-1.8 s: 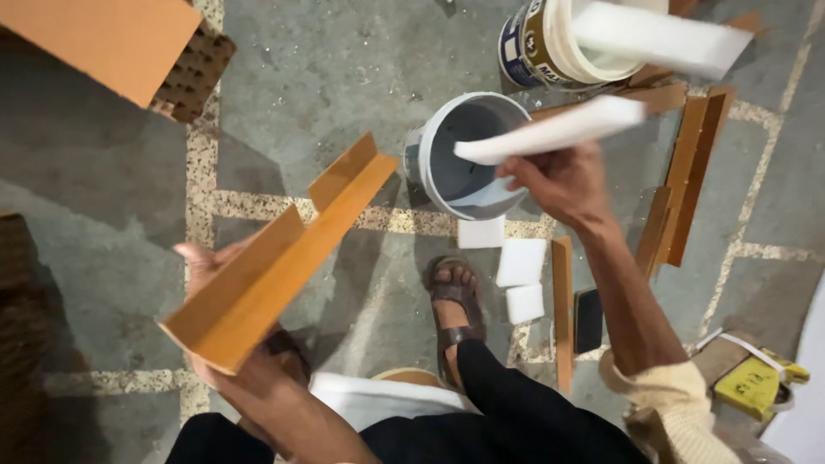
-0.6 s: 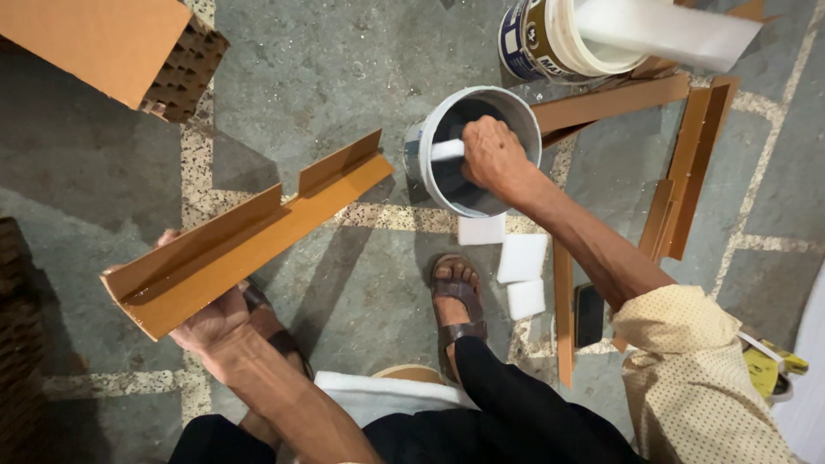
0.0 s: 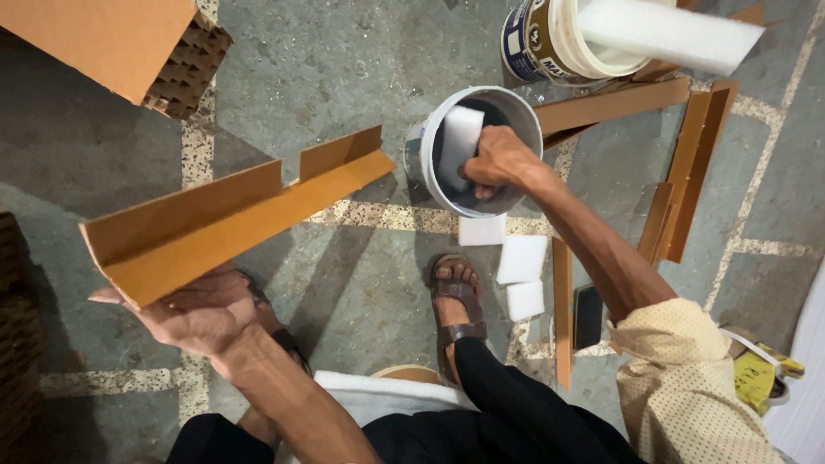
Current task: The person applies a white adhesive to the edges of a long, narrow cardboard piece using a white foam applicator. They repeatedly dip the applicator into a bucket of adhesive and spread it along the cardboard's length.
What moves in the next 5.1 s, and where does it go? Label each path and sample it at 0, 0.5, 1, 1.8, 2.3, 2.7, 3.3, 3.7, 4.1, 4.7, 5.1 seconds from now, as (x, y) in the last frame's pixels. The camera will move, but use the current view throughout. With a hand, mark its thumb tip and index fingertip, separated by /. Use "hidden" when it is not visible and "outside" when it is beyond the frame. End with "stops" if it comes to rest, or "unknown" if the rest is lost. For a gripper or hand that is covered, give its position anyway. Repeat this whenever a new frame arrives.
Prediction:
notched cardboard angle strip: (241, 217) (244, 209) (259, 203) (234, 241) (269, 215) (319, 154) (356, 182) (341, 204) (340, 201) stops
white foam applicator strip: (460, 142) (566, 133) (548, 158) (383, 304) (395, 300) (435, 242) (456, 156) (331, 49) (304, 33) (315, 55) (324, 10)
left hand: (155, 329)/(115, 267) (154, 317)/(142, 269) (235, 294)/(220, 263) (224, 309)/(221, 207) (254, 251)/(249, 194) (320, 198)/(315, 162) (330, 191)/(337, 165) (322, 214)/(344, 236) (327, 217)/(345, 212) stops
right hand: (472, 166)/(476, 177) (542, 164)/(537, 162) (566, 173)/(546, 174) (329, 285)/(314, 246) (348, 278)/(339, 246) (394, 236)/(389, 216) (412, 173)/(412, 159) (337, 87)/(340, 83) (323, 64)/(316, 48) (349, 68)/(334, 51) (332, 56)/(327, 40)

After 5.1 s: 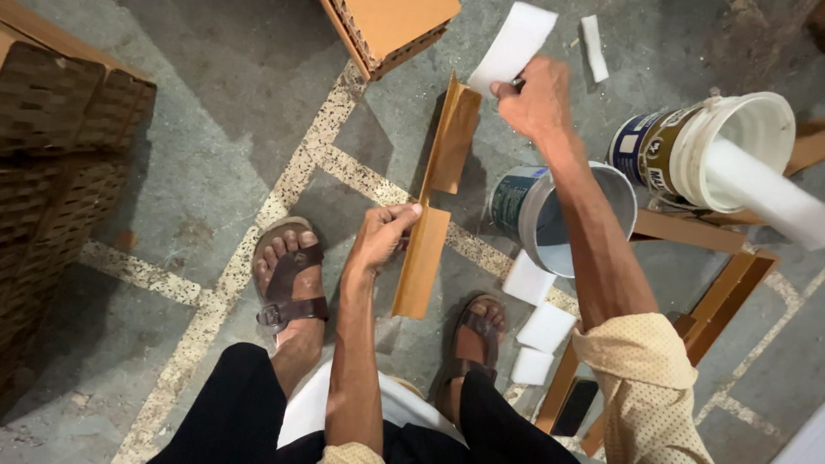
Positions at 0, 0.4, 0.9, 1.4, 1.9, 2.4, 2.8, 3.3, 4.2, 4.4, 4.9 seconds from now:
notched cardboard angle strip: (432, 197) (429, 197) (429, 197) (427, 199) (426, 198) (426, 196) (422, 195) (423, 184) (423, 181) stops
white foam applicator strip: (513, 48) (493, 50) (492, 58) (485, 87) (481, 104) (475, 125) (467, 130) (523, 146) (497, 184) (465, 159) (469, 152)
left hand: (415, 209)/(425, 211) (417, 209)/(427, 214) (417, 208)/(426, 210) (416, 209)/(426, 216) (415, 205)/(424, 206) (414, 204)/(422, 205) (410, 195)/(418, 199) (407, 189)/(420, 199) stops
right hand: (497, 84)/(500, 70) (487, 89)/(485, 72) (488, 94)/(481, 87) (479, 121)/(468, 111) (473, 139)/(465, 132) (466, 163)/(460, 156) (461, 170)/(455, 164) (487, 188)/(478, 189) (471, 195)/(465, 186) (453, 190)/(456, 177) (437, 191)/(442, 182)

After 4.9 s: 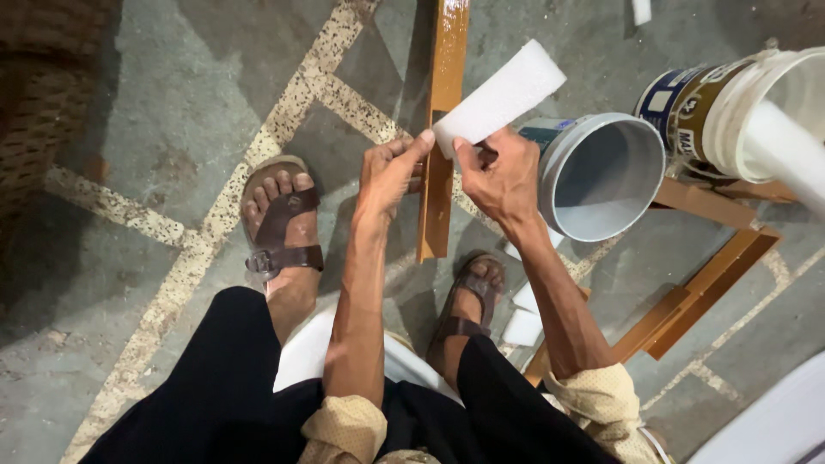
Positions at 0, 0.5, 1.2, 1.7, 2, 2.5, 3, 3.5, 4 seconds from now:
white foam applicator strip: (500, 98) (476, 193) (469, 148) (515, 120) (488, 120) (464, 198) (540, 198) (503, 126) (498, 198)
left hand: (426, 135)/(432, 147) (423, 135)/(433, 144) (425, 135)/(430, 145) (423, 134)/(433, 145) (424, 132)/(431, 142) (419, 122)/(433, 133) (410, 123)/(433, 137) (433, 162)/(447, 156) (434, 163)/(441, 158)
right hand: (459, 140)/(465, 131) (475, 212)/(458, 199) (483, 145)/(470, 129) (496, 140)/(481, 122) (480, 139)/(462, 125) (461, 216)/(444, 204) (508, 196)/(496, 179) (492, 139)/(478, 126) (488, 211)/(469, 199)

